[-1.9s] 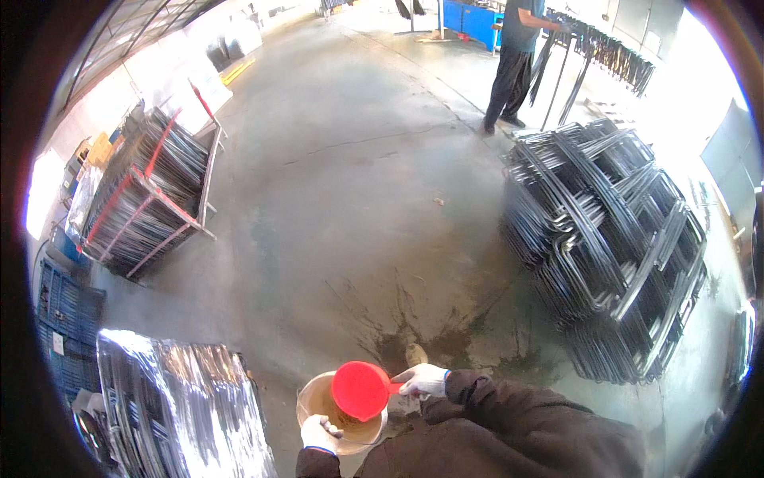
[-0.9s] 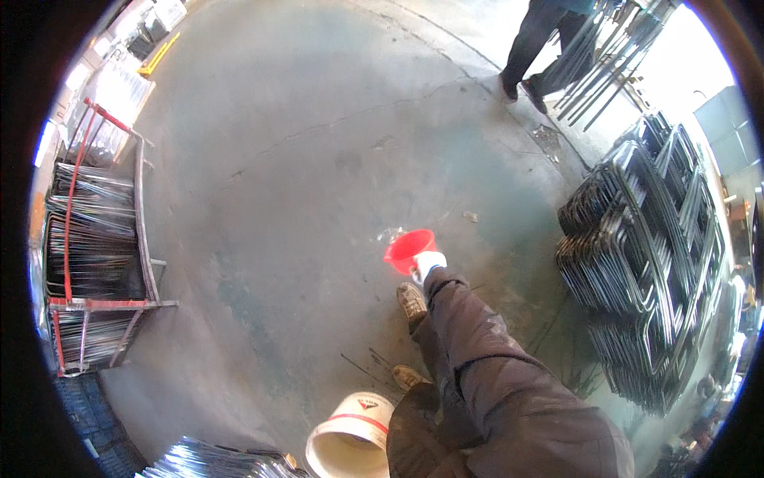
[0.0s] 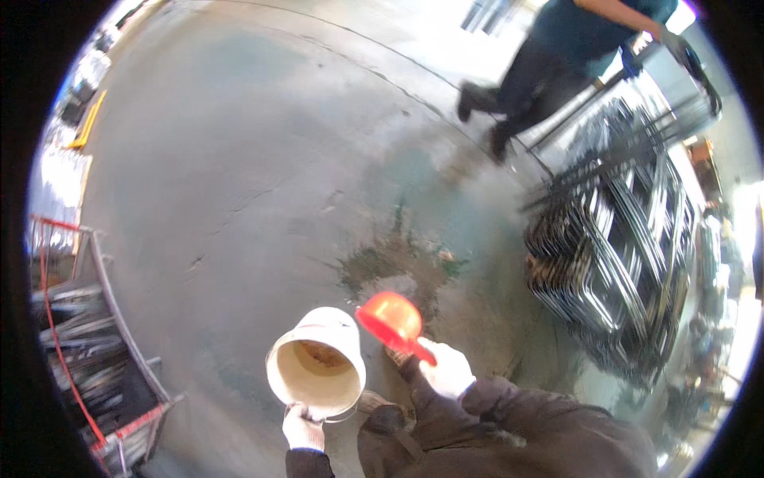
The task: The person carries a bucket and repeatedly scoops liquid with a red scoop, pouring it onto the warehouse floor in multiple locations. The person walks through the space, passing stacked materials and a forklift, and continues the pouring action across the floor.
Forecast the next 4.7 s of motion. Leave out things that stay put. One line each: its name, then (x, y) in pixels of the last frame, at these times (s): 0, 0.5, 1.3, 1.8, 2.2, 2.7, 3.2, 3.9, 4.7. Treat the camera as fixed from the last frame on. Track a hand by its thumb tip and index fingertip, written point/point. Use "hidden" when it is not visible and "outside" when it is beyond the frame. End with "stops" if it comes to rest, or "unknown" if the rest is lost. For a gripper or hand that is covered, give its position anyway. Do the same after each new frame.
white plastic bucket: (318, 367) (258, 364) (146, 312) (135, 292) (150, 264) (143, 193) (129, 159) (110, 163) (96, 109)
red plastic scoop: (392, 321) (280, 337) (171, 325) (121, 257) (179, 147) (225, 94) (158, 111) (154, 62) (106, 121)
left hand: (307, 410)/(300, 408) (262, 384)/(256, 384) (144, 337)/(141, 338) (125, 303)/(123, 307) (134, 280)/(138, 282) (124, 215)/(121, 215) (118, 179)/(114, 181) (101, 168)/(106, 169) (93, 115)/(92, 115)
right hand: (427, 363)/(422, 343) (296, 366)/(299, 358) (184, 321)/(188, 314) (136, 250)/(141, 251) (184, 155)/(187, 154) (225, 104)/(238, 104) (164, 117)/(165, 118) (153, 66)/(157, 67) (107, 122)/(110, 121)

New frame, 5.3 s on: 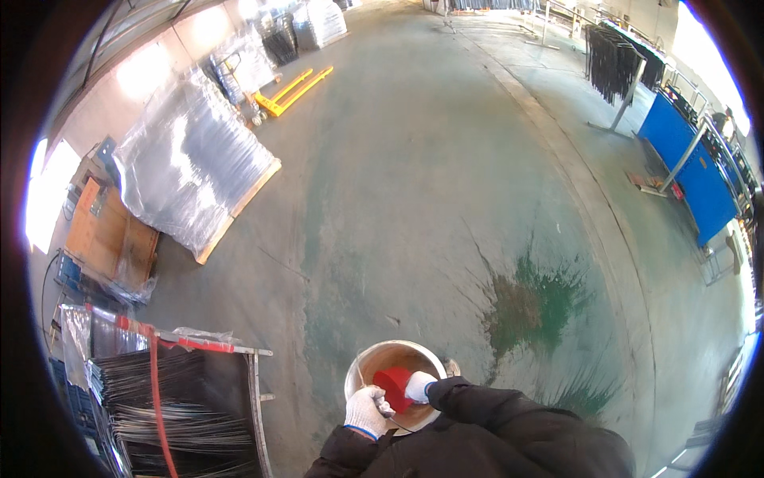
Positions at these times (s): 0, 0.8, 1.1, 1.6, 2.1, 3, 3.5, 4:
white plastic bucket: (395, 376) (292, 314) (285, 273) (289, 184) (321, 145) (357, 59) (359, 44) (349, 42)
red plastic scoop: (393, 387) (332, 247) (390, 172) (447, 158) (443, 190) (383, 48) (363, 45) (354, 65)
left hand: (384, 397)/(380, 397) (275, 319)/(272, 320) (273, 273)/(272, 275) (310, 177)/(312, 183) (309, 140)/(309, 148) (349, 57)/(348, 56) (355, 43)/(353, 43) (345, 43)/(344, 43)
right hand: (406, 394)/(404, 389) (353, 255)/(353, 257) (392, 184)/(395, 185) (438, 173)/(444, 174) (439, 192)/(441, 193) (385, 51)/(391, 55) (368, 49)/(369, 48) (350, 65)/(351, 68)

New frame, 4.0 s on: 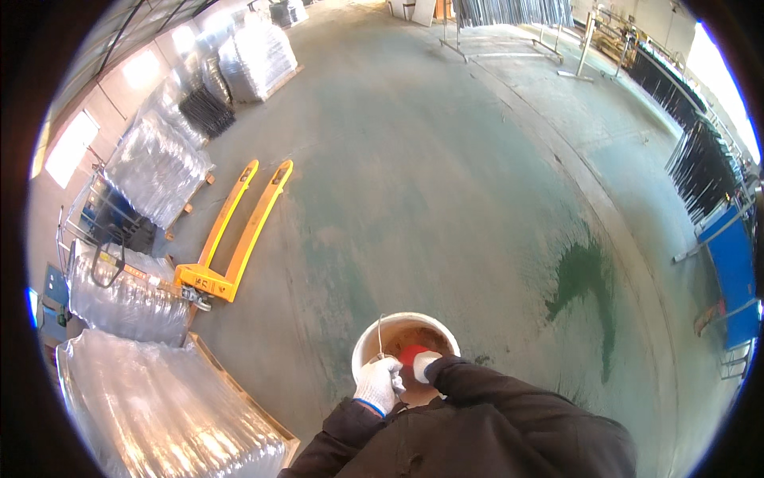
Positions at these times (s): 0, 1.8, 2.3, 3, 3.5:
white plastic bucket: (406, 350) (291, 175) (304, 115) (324, 55) (329, 42)
red plastic scoop: (413, 356) (432, 191) (382, 83) (332, 69) (332, 72)
left hand: (397, 364)/(391, 361) (271, 181)/(268, 183) (286, 113)/(284, 112) (320, 56)/(318, 56) (326, 43)/(325, 42)
right hand: (406, 369)/(407, 365) (438, 180)/(446, 184) (380, 91)/(386, 91) (330, 72)/(332, 73) (332, 71)/(333, 73)

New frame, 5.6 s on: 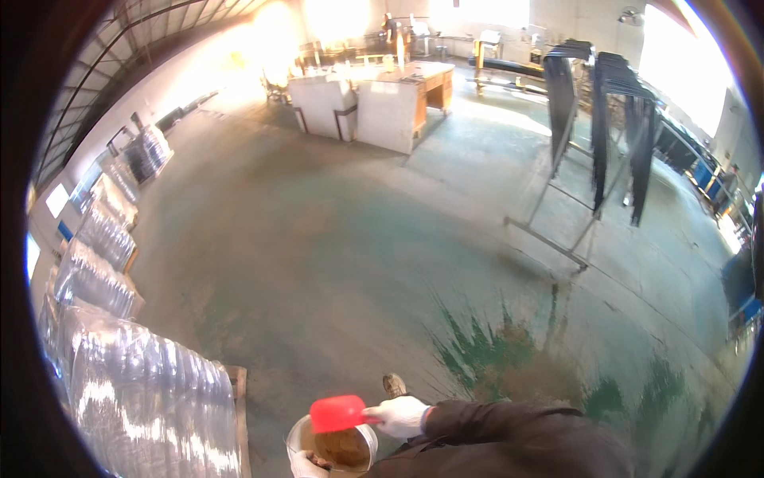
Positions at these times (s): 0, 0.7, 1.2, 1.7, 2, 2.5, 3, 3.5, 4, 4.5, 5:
white plastic bucket: (333, 448) (282, 287) (264, 267) (249, 271) (250, 265) (252, 237) (226, 224) (194, 231) (181, 212) (176, 191) (161, 207)
red plastic scoop: (338, 413) (313, 314) (266, 280) (285, 221) (320, 200) (350, 238) (330, 243) (255, 170) (181, 203) (194, 215) (166, 224)
left hand: (308, 448)/(311, 441) (269, 297)/(268, 297) (252, 273)/(247, 274) (231, 284)/(232, 287) (221, 272)/(224, 276) (231, 243)/(227, 243) (216, 229)/(213, 229) (189, 233)/(188, 236) (177, 213)/(174, 213) (171, 195)/(171, 195) (156, 211)/(154, 212)
right hand: (384, 422)/(372, 411) (307, 326)/(312, 328) (280, 273)/(284, 278) (296, 223)/(296, 226) (324, 209)/(325, 210) (348, 247)/(346, 249) (328, 242)/(328, 245) (253, 176)/(257, 177) (190, 201)/(189, 202) (192, 219)/(193, 221) (170, 220)/(171, 221)

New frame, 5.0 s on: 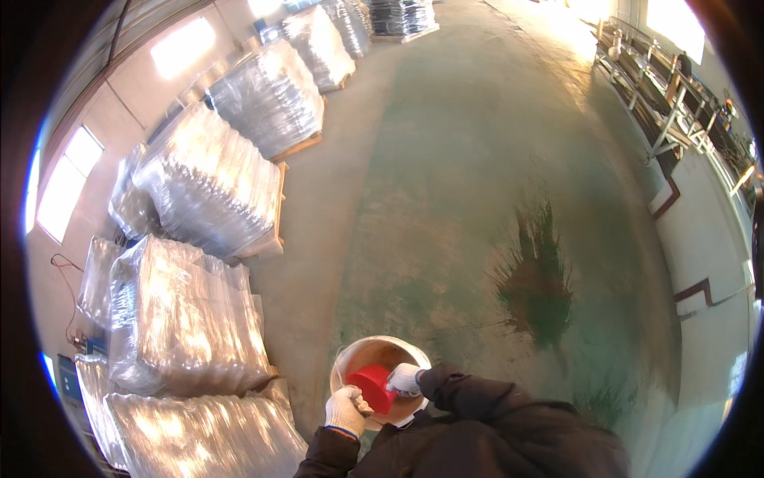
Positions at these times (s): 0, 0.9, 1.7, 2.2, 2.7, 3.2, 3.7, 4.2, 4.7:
white plastic bucket: (381, 379) (308, 312) (331, 198) (361, 134) (402, 94) (413, 58) (409, 42) (412, 27) (402, 32)
red plastic scoop: (372, 387) (342, 230) (503, 170) (486, 203) (520, 117) (452, 45) (411, 47) (412, 60) (399, 40)
left hand: (356, 389)/(350, 393) (290, 323)/(292, 325) (309, 201)/(311, 205) (344, 132)/(342, 131) (385, 89)/(383, 87) (403, 58)/(400, 57) (407, 41)/(406, 40) (409, 27)/(408, 27) (395, 33)/(393, 32)
right hand: (389, 390)/(391, 391) (359, 234)/(359, 238) (501, 183)/(498, 182) (485, 209)/(479, 206) (517, 118)/(519, 120) (452, 50)/(458, 51) (417, 50)/(417, 50) (412, 59)/(411, 63) (407, 37)/(406, 41)

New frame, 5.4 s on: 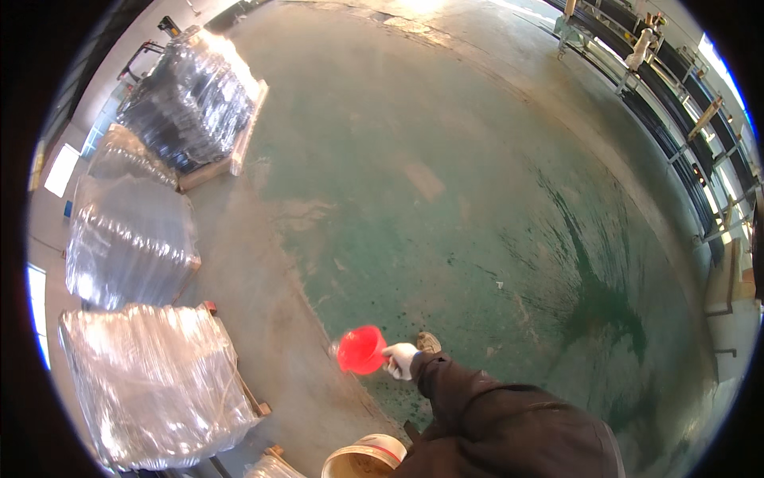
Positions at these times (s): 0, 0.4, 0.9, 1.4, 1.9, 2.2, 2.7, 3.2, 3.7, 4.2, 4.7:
white plastic bucket: (363, 460) (312, 396) (278, 254) (302, 141) (358, 63) (352, 28) (341, 12) (310, 28) (301, 34) (300, 26) (292, 28)
red plastic scoop: (362, 350) (485, 245) (502, 261) (417, 87) (343, 54) (370, 53) (339, 36) (315, 14) outside outside (352, 42)
left hand: (331, 464)/(343, 466) (275, 364)/(285, 369) (249, 240)/(256, 247) (261, 132)/(265, 140) (325, 54)/(324, 55) (341, 23)/(337, 22) (332, 12)/(333, 12) (300, 28)/(296, 28) (293, 33)/(295, 35) (295, 24)/(295, 24) (282, 27)/(280, 27)
right hand: (385, 351)/(386, 358) (488, 262)/(483, 266) (510, 261)/(508, 260) (407, 104)/(412, 107) (343, 55)/(351, 54) (356, 56)/(359, 60) (342, 36)/(343, 40) (328, 13)/(328, 15) outside outside (355, 41)/(354, 41)

